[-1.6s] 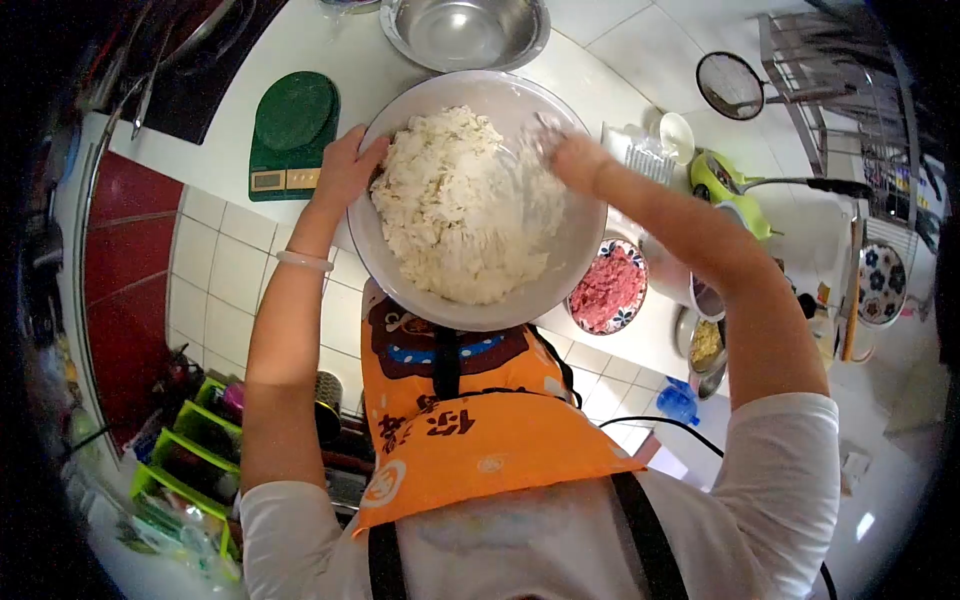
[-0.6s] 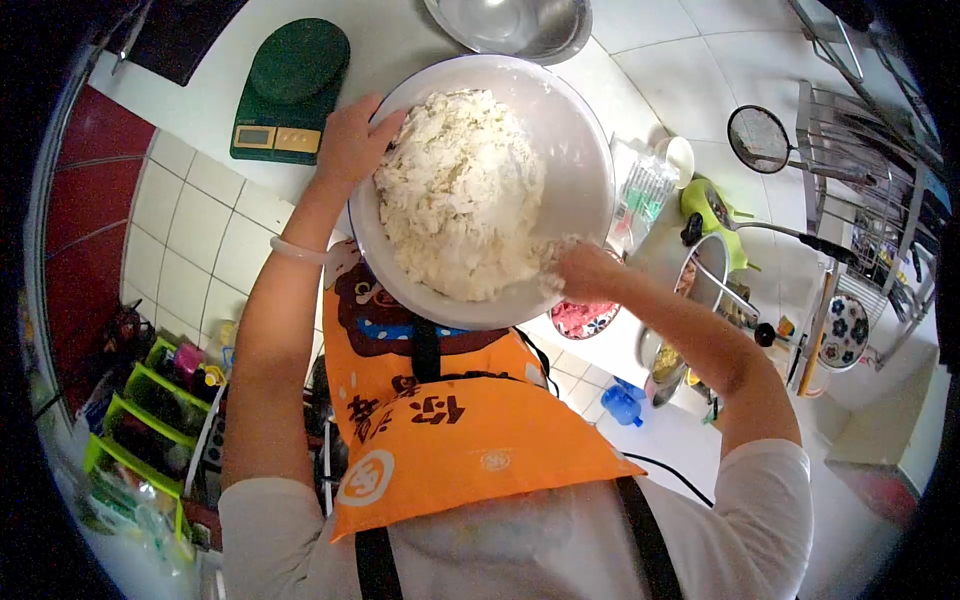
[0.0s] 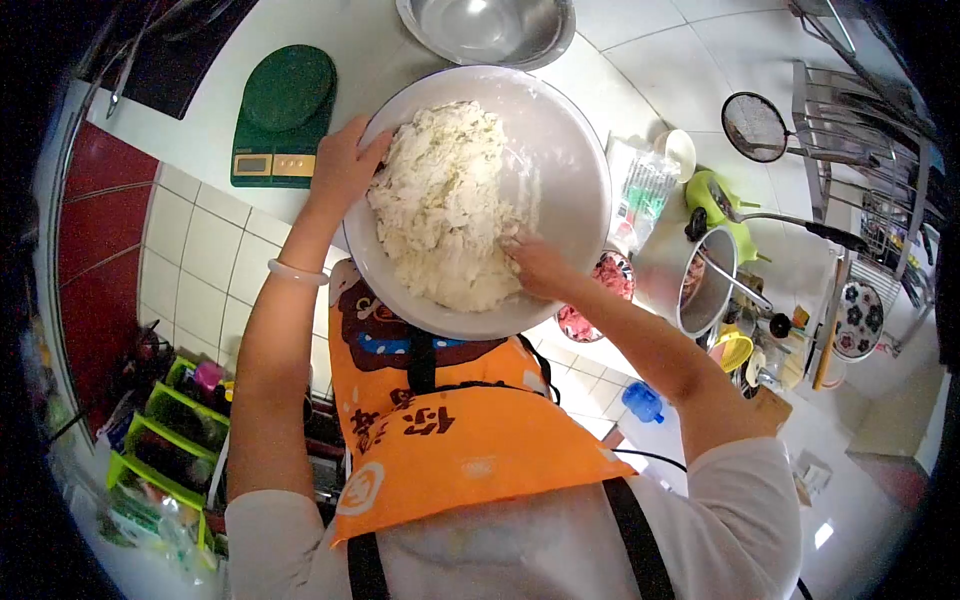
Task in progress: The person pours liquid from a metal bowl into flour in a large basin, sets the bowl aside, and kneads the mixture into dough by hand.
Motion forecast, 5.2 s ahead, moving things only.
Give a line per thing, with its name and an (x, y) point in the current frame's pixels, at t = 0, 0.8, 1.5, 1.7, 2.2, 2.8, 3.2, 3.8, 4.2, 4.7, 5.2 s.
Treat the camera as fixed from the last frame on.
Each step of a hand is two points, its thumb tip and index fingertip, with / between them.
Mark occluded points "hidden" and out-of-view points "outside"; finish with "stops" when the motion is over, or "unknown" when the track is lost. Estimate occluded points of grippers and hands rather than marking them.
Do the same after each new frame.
lump of white dough: (442, 206) (453, 205) (453, 205) (447, 208) (442, 199) (451, 199) (455, 197) (460, 202) (460, 202) (460, 202) (459, 189)
right hand: (522, 267)/(510, 238) (536, 205)/(536, 202) (538, 208)/(539, 205) (531, 274)/(539, 267) (448, 223)/(450, 218) (455, 267)/(462, 257) (510, 209)/(513, 209) (418, 313)/(417, 287) (497, 322)/(501, 314) (530, 312)/(544, 304) (406, 262)/(404, 239)

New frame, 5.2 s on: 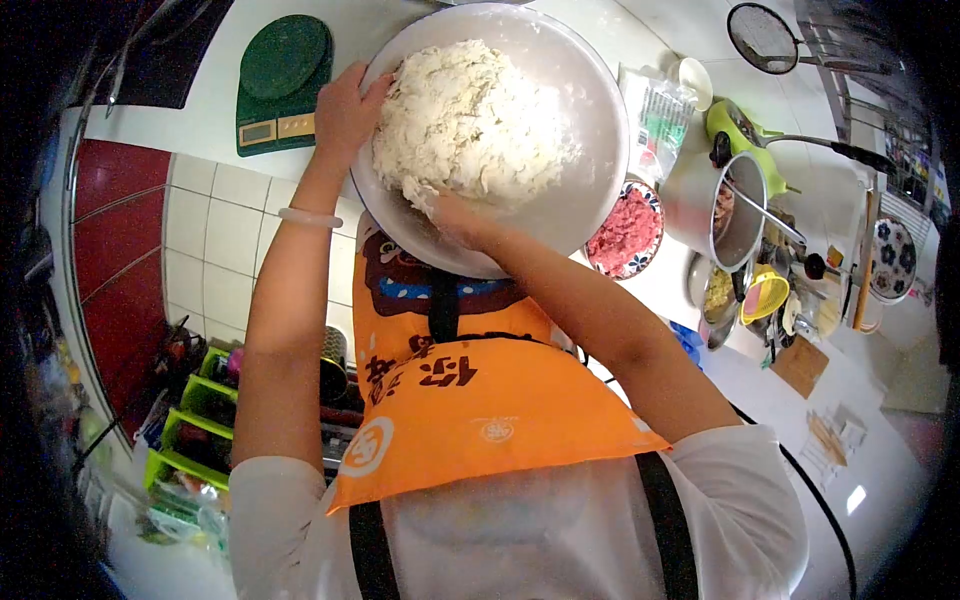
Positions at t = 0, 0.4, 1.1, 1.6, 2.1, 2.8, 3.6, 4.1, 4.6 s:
large white basin: (489, 141) (491, 141) (495, 140) (490, 140) (488, 140) (499, 134) (505, 125) (504, 117) (500, 114)
lump of white dough: (470, 126) (472, 129) (476, 128) (469, 128) (470, 124) (473, 143) (491, 135) (468, 132) (469, 128)
left hand: (389, 75)/(366, 75) (393, 71)/(372, 74) (393, 76)/(377, 75) (389, 73)/(375, 77) (390, 75)/(371, 72) (390, 63)/(370, 83) (389, 68)/(361, 82) (376, 77)/(355, 96) (372, 79)/(350, 99)
right hand: (423, 204)/(419, 184) (485, 259)/(477, 248) (549, 218)/(558, 203) (442, 231)/(444, 219) (441, 206)/(426, 190) (451, 86)/(460, 63) (477, 139)/(467, 115) (501, 81)/(509, 87) (446, 144)/(449, 139)

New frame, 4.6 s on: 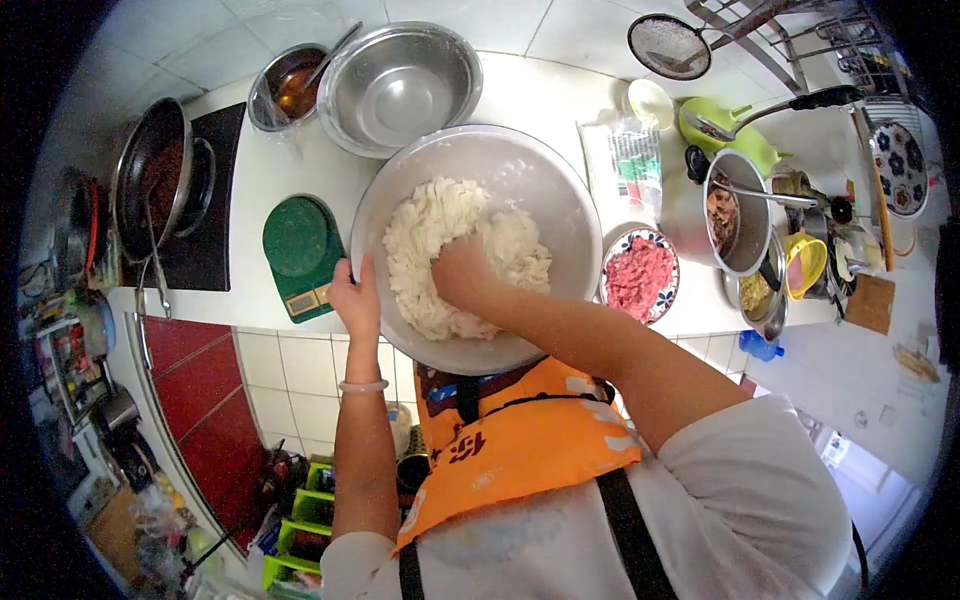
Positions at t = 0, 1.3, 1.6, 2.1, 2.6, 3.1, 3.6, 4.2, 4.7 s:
empty stainless steel bowl: (399, 90) (399, 90) (399, 90) (399, 90) (399, 90) (399, 88) (346, 70) (464, 197) (816, 396)
left hand: (367, 257)/(359, 275) (362, 264)/(356, 281) (361, 266)/(355, 282) (360, 265)/(347, 271) (363, 263)/(354, 272) (358, 134)/(361, 143) (305, 139)/(305, 149) (370, 334)/(358, 295) (793, 399)/(791, 391)
right hand: (449, 279)/(451, 272) (442, 282)/(434, 264) (476, 219)/(460, 203) (399, 253)/(402, 232) (474, 301)/(465, 276) (484, 281)/(461, 255) (508, 272)/(490, 249) (716, 336)/(706, 336) (782, 484)/(781, 487)

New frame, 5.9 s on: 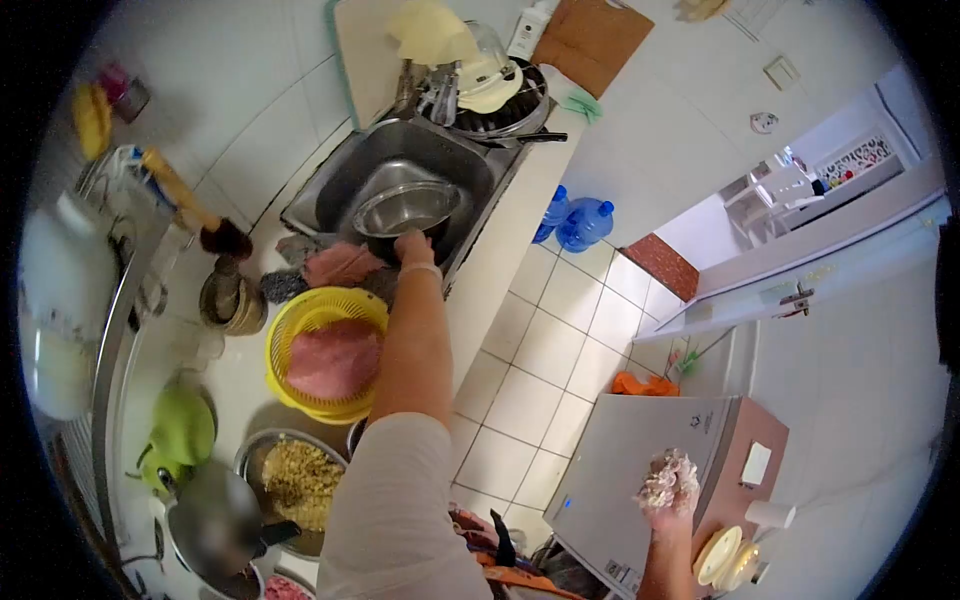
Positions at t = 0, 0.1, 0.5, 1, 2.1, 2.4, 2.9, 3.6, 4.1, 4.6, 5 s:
empty stainless steel bowl: (405, 214) (403, 216) (400, 569) hidden hidden hidden hidden hidden hidden hidden hidden
left hand: (411, 221)/(412, 225) (413, 217)/(415, 218) (462, 599)/(470, 581) outside unknown
right hand: (687, 459)/(678, 464) (688, 468)/(679, 470) (620, 595)/outside outside outside outside outside outside outside outside outside

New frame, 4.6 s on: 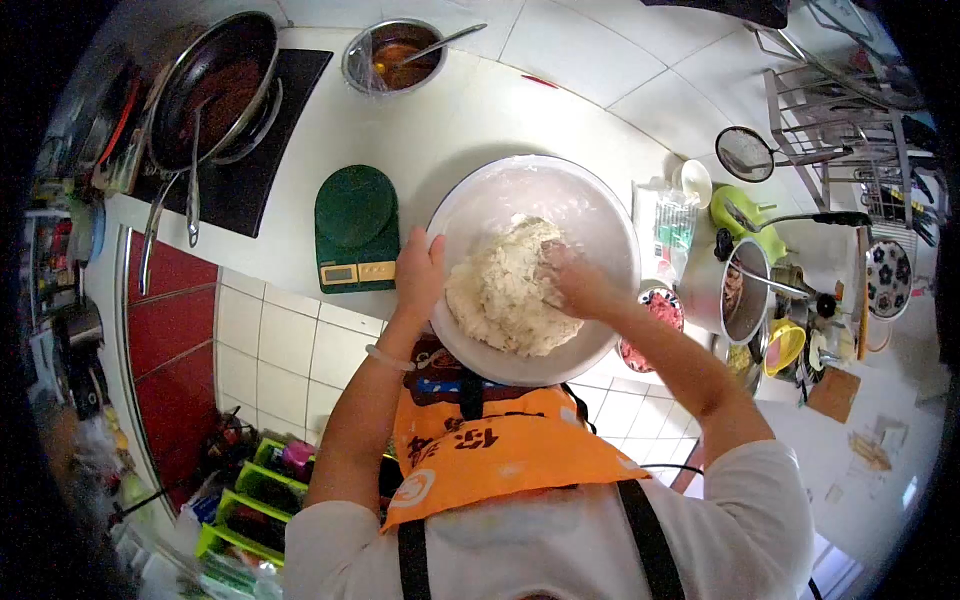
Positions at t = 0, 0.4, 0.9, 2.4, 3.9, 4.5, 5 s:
lump of white dough: (514, 289) (515, 290) (558, 293) stops
left hand: (439, 236)/(426, 235) (441, 241)/(427, 243) (441, 239)/(425, 236) (452, 228)/(441, 225) (452, 227)/(442, 227) (547, 201)/(555, 153) (495, 156)/(499, 152)
right hand: (556, 297)/(544, 270) (477, 264)/(482, 259) (581, 314)/(576, 286) (473, 288)/(484, 282) (450, 278)/(459, 252) (456, 274)/(461, 256) (499, 196)/(499, 188)

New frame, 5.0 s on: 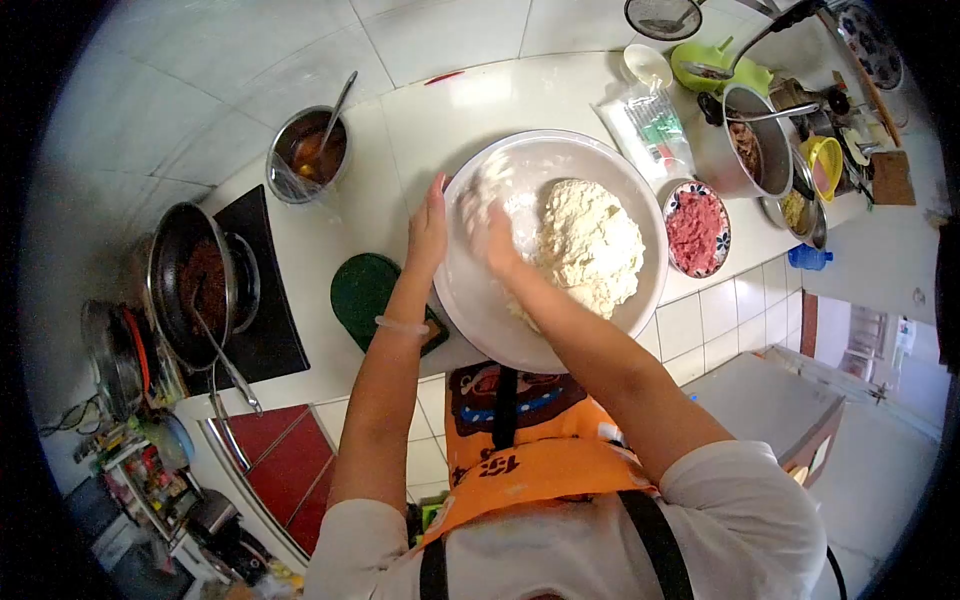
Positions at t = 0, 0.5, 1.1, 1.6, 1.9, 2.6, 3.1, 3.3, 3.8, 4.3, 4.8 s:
lump of white dough: (590, 247) (590, 247) (590, 247) (590, 247) (590, 247) (586, 251) (574, 254) (566, 256) (536, 252) (530, 253) (523, 257)
left hand: (435, 187)/(441, 175) (433, 195)/(440, 188) (444, 198)/(440, 190) (444, 199)/(440, 190) (444, 200)/(440, 192) (444, 202)/(439, 191) (451, 237)/(438, 227) stops
right hand: (472, 208)/(469, 199) (484, 187)/(487, 174) (506, 343)/(491, 325) (490, 264)/(499, 256) (481, 300)/(485, 295) (527, 306)/(527, 298) (587, 238)/(609, 240) (515, 264)/(538, 260) (572, 242)/(592, 243) (524, 258)/(524, 257) (591, 263)/(590, 258)

